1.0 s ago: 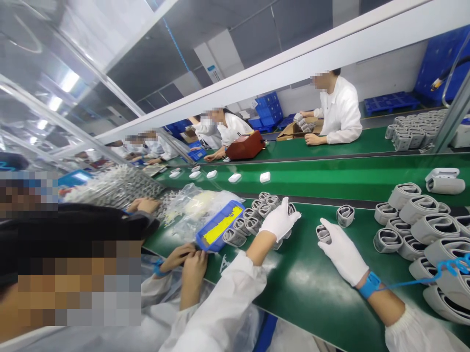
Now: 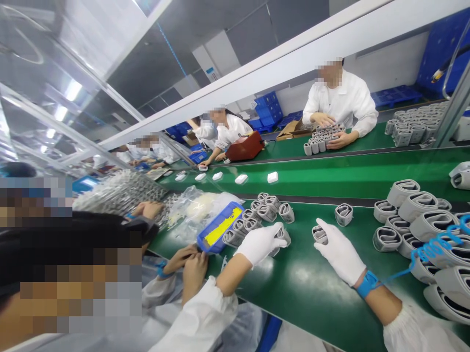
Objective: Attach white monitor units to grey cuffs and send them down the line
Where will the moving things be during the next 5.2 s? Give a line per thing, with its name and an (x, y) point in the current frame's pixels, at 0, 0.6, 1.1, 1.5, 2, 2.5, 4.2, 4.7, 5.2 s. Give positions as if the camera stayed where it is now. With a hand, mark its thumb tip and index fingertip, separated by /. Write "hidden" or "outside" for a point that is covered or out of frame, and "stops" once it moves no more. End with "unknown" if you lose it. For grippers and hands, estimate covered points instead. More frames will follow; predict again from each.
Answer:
rolled grey cuff: (282, 236) (285, 239) (287, 246) (286, 239) (284, 230) (275, 224) hidden hidden (271, 220)
rolled grey cuff: (320, 235) (330, 219) (329, 220) (329, 221) (329, 221) (329, 222) (329, 224) (338, 218) (337, 222)
white monitor unit: (272, 178) (272, 178) (272, 178) (272, 178) (272, 178) (272, 178) hidden hidden (305, 212)
left hand: (282, 241)/(278, 236) (291, 244)/(283, 240) (291, 252)/(288, 241) unknown
right hand: (318, 243)/(314, 220) (328, 216)/(342, 203) (327, 217)/(337, 203) (329, 215)/(333, 209) (328, 215)/(331, 209) (326, 222)/(336, 204) (322, 221)/(327, 211) (345, 207)/(335, 205) (339, 212)/(333, 208)

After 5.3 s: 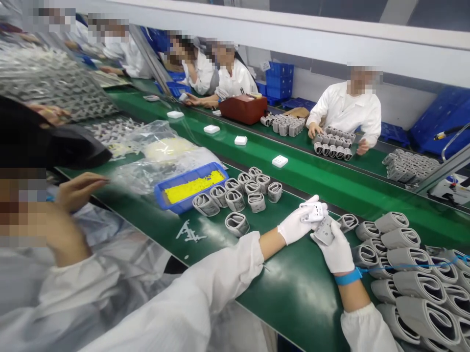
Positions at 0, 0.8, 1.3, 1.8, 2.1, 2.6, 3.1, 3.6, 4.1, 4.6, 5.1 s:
rolled grey cuff: (325, 231) (319, 229) (315, 234) (322, 228) (314, 235) (316, 237) (315, 239) (319, 235) (324, 229) (321, 227) (319, 225)
white monitor unit: (314, 212) (294, 208) (297, 213) (294, 210) (292, 207) (301, 214) (298, 215) (299, 216) (301, 213) (295, 208) (296, 212)
left hand: (315, 207)/(317, 196) (314, 217)/(313, 210) (315, 226)/(314, 224) unknown
right hand: (332, 221)/(324, 215) (326, 219)/(314, 216) (309, 225)/(309, 223) (331, 217)/(318, 214) (313, 223)/(311, 218) (310, 228)/(315, 218) (308, 230)/(312, 220) (321, 221)/(313, 217) (333, 222)/(323, 217) (324, 226)/(321, 215) (317, 226)/(319, 214)

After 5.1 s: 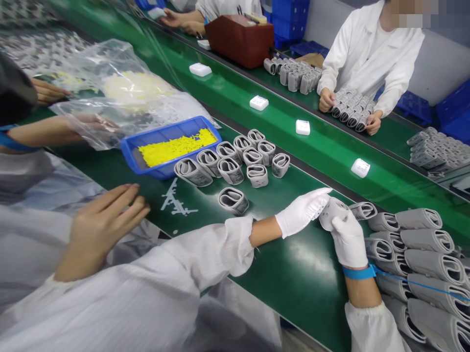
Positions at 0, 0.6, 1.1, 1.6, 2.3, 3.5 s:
rolled grey cuff: (333, 213) (333, 212) (333, 211) (326, 214) (325, 219) (338, 209)
white monitor unit: (319, 205) (322, 207) (324, 207) (318, 210) (329, 207) (330, 201)
left hand: (325, 200)/(331, 190) (324, 207)/(329, 186) (329, 206)/(334, 201) (320, 214)/(328, 210) (329, 216)/(330, 210) (336, 234)/(344, 186)
right hand: (332, 216)/(333, 199) (322, 215)/(330, 201) (324, 215)/(335, 199) (324, 221)/(321, 204) (329, 216)/(332, 200) (323, 219)/(331, 202)

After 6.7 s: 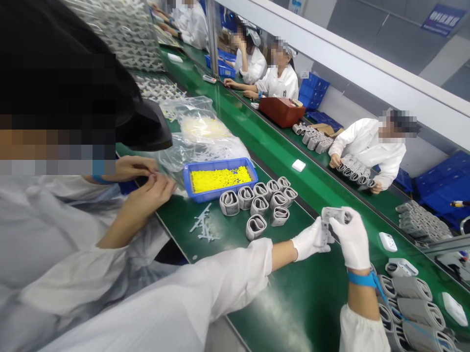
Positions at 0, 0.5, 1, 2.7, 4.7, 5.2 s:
rolled grey cuff: (334, 221) (346, 251) (338, 261) (345, 259) (350, 278) (346, 275)
white monitor unit: (324, 231) (329, 240) (324, 239) (332, 251) (337, 263) (334, 261)
left hand: (318, 216)/(328, 225) (337, 242)/(335, 233) (325, 219)/(329, 226) (336, 251)/(344, 239) unknown
right hand: (330, 217)/(338, 209) (333, 248)/(347, 239) (339, 258)/(342, 245) (341, 259)/(336, 246) (337, 272)/(339, 255) (340, 258)/(334, 253)

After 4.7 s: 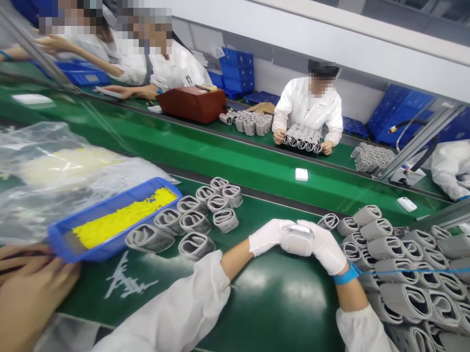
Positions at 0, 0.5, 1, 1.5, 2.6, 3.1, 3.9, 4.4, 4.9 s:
rolled grey cuff: (297, 243) (300, 240) (298, 242) (283, 225) (296, 190) (312, 194) stops
white monitor unit: (298, 232) (301, 229) (298, 230) (278, 215) (298, 180) (383, 204) stops
white monitor unit: (301, 175) (301, 175) (301, 175) (301, 175) hidden hidden (254, 217) (256, 219) (262, 211)
rolled grey cuff: (328, 222) (328, 222) (328, 222) (328, 222) (328, 222) (328, 222) (328, 222) (327, 224) (309, 230)
right hand: (298, 239)/(299, 223) (303, 224)/(298, 223) (302, 214)/(298, 212) unknown

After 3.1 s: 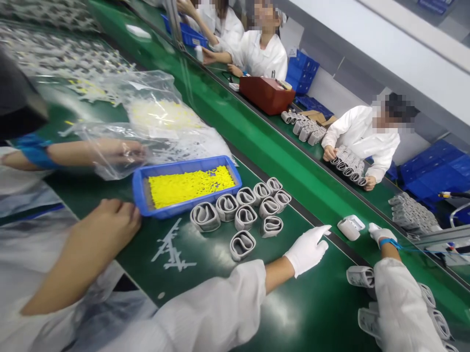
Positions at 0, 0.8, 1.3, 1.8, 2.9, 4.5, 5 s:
white monitor unit: hidden (327, 256) (338, 264) (347, 260) (339, 258) (354, 280) (362, 286)
rolled grey cuff: (360, 277) (360, 277) (360, 274) (335, 270) (339, 284) (331, 278) (334, 271)
left hand: (324, 242)/(330, 226) (323, 224)/(335, 235) (328, 231)/(333, 240) (330, 235)/(335, 239) (320, 228)/(332, 233) (322, 258)/(338, 249) unknown

